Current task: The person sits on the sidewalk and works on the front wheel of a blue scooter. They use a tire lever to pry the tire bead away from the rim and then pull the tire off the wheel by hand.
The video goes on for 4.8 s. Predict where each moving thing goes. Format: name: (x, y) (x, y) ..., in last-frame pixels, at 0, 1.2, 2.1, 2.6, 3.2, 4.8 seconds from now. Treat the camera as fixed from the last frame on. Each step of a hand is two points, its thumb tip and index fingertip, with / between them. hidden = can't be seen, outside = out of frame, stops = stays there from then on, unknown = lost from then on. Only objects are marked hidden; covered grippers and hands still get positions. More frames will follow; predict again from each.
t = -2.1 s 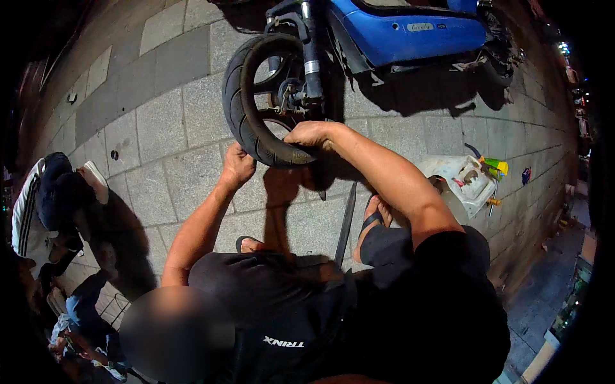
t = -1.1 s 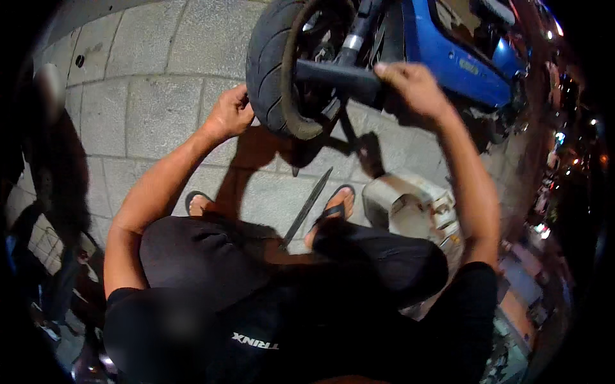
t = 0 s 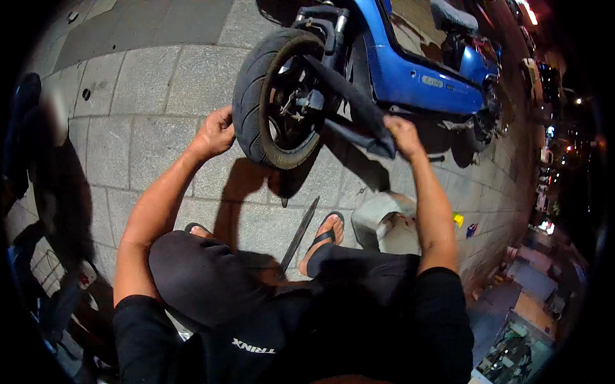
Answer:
black scooter tire: (279, 99) (268, 89) (267, 92) (271, 99) (264, 106) (272, 110)
black rubber inner tube: (370, 120) (338, 135) (302, 145) (319, 145) (293, 121) (300, 146)
left hand: (242, 121)/(247, 115) (228, 120)/(231, 120) (269, 45)/(251, 54) (242, 110)/(228, 102) (239, 106)/(221, 108) (270, 66)/(249, 67)
right hand: (384, 115)/(380, 119) (267, 142)/(280, 153) (281, 130)/(287, 136) (309, 151)/(305, 145) (283, 123)/(282, 116) (299, 142)/(308, 147)

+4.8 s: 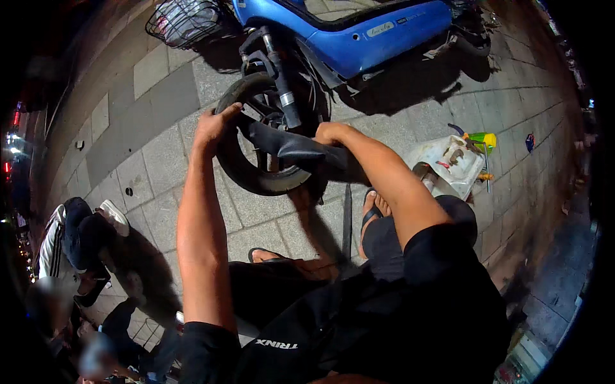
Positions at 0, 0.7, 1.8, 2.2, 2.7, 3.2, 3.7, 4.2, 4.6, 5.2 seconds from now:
black scooter tire: (264, 134) (262, 136) (263, 137) (259, 138) (262, 137) (260, 139) (250, 141) stops
black rubber inner tube: (303, 150) (294, 152) (294, 152) (283, 157) (273, 146) (283, 151) (289, 132) (283, 131) stops
left hand: (238, 106)/(229, 113) (239, 107)/(231, 115) (251, 167)/(243, 167) (243, 150)/(207, 146) (249, 156)/(214, 148) (242, 159)/(226, 149) (240, 162)/(236, 164) (244, 162)/(237, 167) (241, 147)/(236, 154) (214, 152)/(235, 147)
right hand: (309, 145)/(322, 144) (280, 98)/(302, 96) (267, 110)/(272, 96) (246, 127)/(253, 120) (286, 137)/(292, 134) (268, 122)/(268, 118) (258, 161)/(254, 157) (256, 175)/(257, 166) (259, 178)/(261, 166) (251, 192)/(256, 186)

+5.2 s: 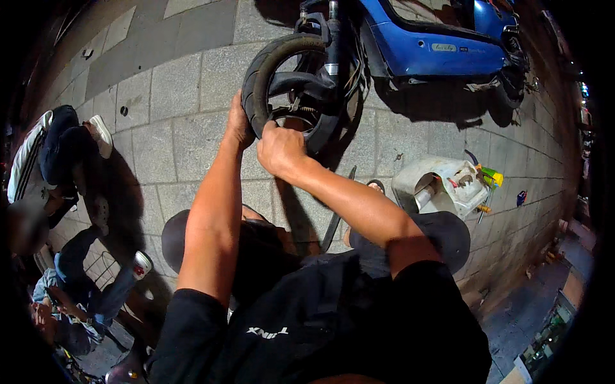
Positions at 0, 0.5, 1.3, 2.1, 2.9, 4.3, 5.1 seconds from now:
black scooter tire: (286, 91) (290, 92) (302, 89) (299, 93) (294, 95) (291, 91) (296, 89)
left hand: (239, 89)/(263, 92) (258, 98)/(268, 99) (271, 106)/(278, 107) (272, 103)/(277, 102) (273, 106)/(280, 107) (267, 106)/(275, 105) (269, 102)/(274, 97)
right hand: (266, 142)/(273, 138) (284, 133)/(284, 112) (276, 120)/(282, 111) (278, 119)/(279, 110) (274, 116)/(272, 118) (269, 111)/(266, 112) (268, 111)/(268, 113)

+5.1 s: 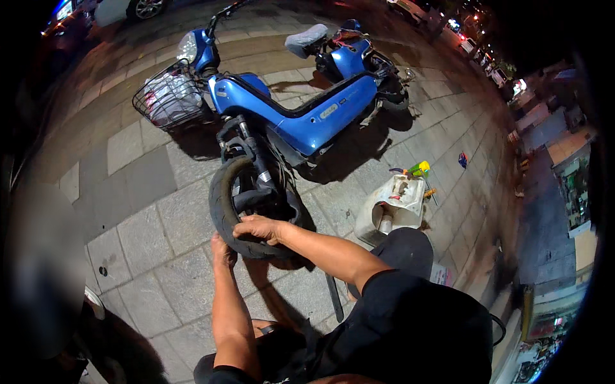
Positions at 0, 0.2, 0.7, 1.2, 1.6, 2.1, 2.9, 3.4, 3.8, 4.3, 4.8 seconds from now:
black rubber inner tube: (269, 200) (269, 200) (269, 200) (276, 217) (271, 199) (277, 226) (276, 218) (277, 214) (268, 211) (269, 203) (259, 219)
left hand: (228, 227)/(231, 222) (228, 227)/(232, 223) (224, 227)/(228, 222) (223, 226)/(229, 222) (225, 222)/(230, 220) (238, 215)/(208, 215) (239, 220)/(225, 224) (233, 204)/(202, 200) (239, 202)/(219, 195) (239, 198)/(218, 189) (233, 208)/(218, 201)
right hand: (235, 232)/(235, 234) (236, 233)/(235, 234) (237, 235)/(234, 235) (268, 228)/(262, 223) (276, 193)/(266, 191) (247, 207)/(245, 195) (258, 210)/(252, 207) (258, 206)/(258, 197) (256, 209)/(261, 200) (252, 204)/(259, 212) (242, 229)/(239, 223)

